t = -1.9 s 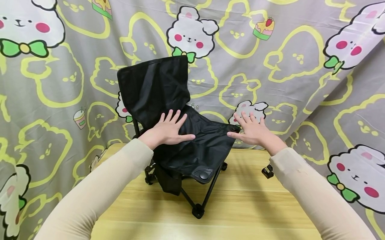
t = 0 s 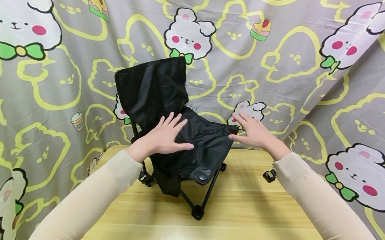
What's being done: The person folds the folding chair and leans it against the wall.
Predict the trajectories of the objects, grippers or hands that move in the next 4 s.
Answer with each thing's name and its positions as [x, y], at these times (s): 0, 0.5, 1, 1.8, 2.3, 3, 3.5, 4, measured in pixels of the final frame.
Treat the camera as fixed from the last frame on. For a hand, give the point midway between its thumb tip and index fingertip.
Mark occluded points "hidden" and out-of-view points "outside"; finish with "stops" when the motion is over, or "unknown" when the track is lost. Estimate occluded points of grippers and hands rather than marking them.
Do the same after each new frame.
right hand: [232, 125] [233, 125] [236, 128] [235, 131] stops

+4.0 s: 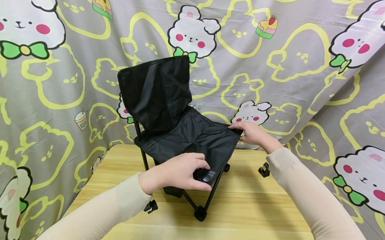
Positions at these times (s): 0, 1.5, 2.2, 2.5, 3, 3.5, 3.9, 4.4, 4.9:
black folding chair: [182, 131] [191, 134] [196, 134] [198, 135] [202, 136] [205, 137] [206, 137] stops
left hand: [210, 182] [205, 191] [195, 188] [193, 188] [184, 182] [177, 177] [172, 171] [167, 166] [169, 168]
right hand: [236, 132] [246, 144] [251, 152] [253, 155] [255, 162] [254, 169] [252, 172] [247, 172] [246, 170]

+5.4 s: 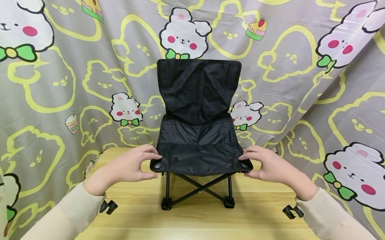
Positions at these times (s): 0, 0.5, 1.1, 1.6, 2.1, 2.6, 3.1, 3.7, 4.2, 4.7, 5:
left hand: [158, 169] [158, 169] [159, 168] [160, 167] [160, 164] [161, 162] [162, 159] [166, 156] [169, 154] [172, 152] [173, 151]
right hand: [244, 170] [243, 169] [243, 167] [241, 166] [239, 165] [237, 163] [235, 161] [234, 158] [232, 156] [230, 154] [229, 152]

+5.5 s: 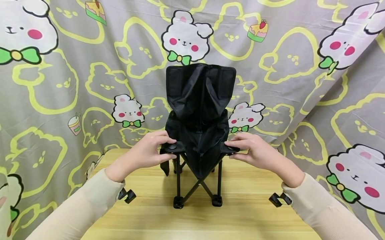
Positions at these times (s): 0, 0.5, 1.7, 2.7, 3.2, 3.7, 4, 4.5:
left hand: [176, 151] [178, 149] [185, 145] [193, 144] [193, 144] [193, 144] [192, 145] [190, 146]
right hand: [228, 153] [226, 151] [217, 146] [212, 146] stops

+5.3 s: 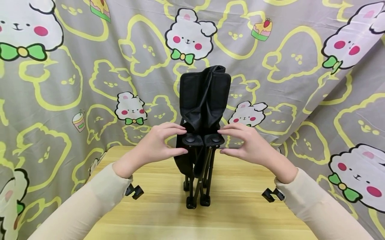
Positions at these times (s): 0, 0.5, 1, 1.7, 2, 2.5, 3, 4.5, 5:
left hand: [186, 143] [178, 143] [174, 147] [172, 156] [170, 160] [171, 169] [174, 178] [185, 200] [186, 204]
right hand: [221, 143] [226, 144] [230, 146] [230, 154] [229, 158] [228, 165] [227, 172] [219, 192] [215, 198]

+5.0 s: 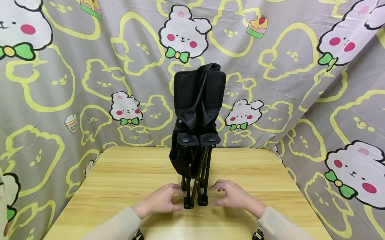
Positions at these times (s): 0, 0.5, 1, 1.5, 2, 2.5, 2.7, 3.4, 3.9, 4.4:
left hand: [183, 205] [184, 210] [186, 212] [187, 211] [187, 211] [188, 210] [188, 209] [189, 204] [189, 199] [190, 196]
right hand: [212, 198] [209, 207] [207, 210] [206, 209] [205, 207] [205, 207] [205, 206] [205, 201] [205, 197] [206, 193]

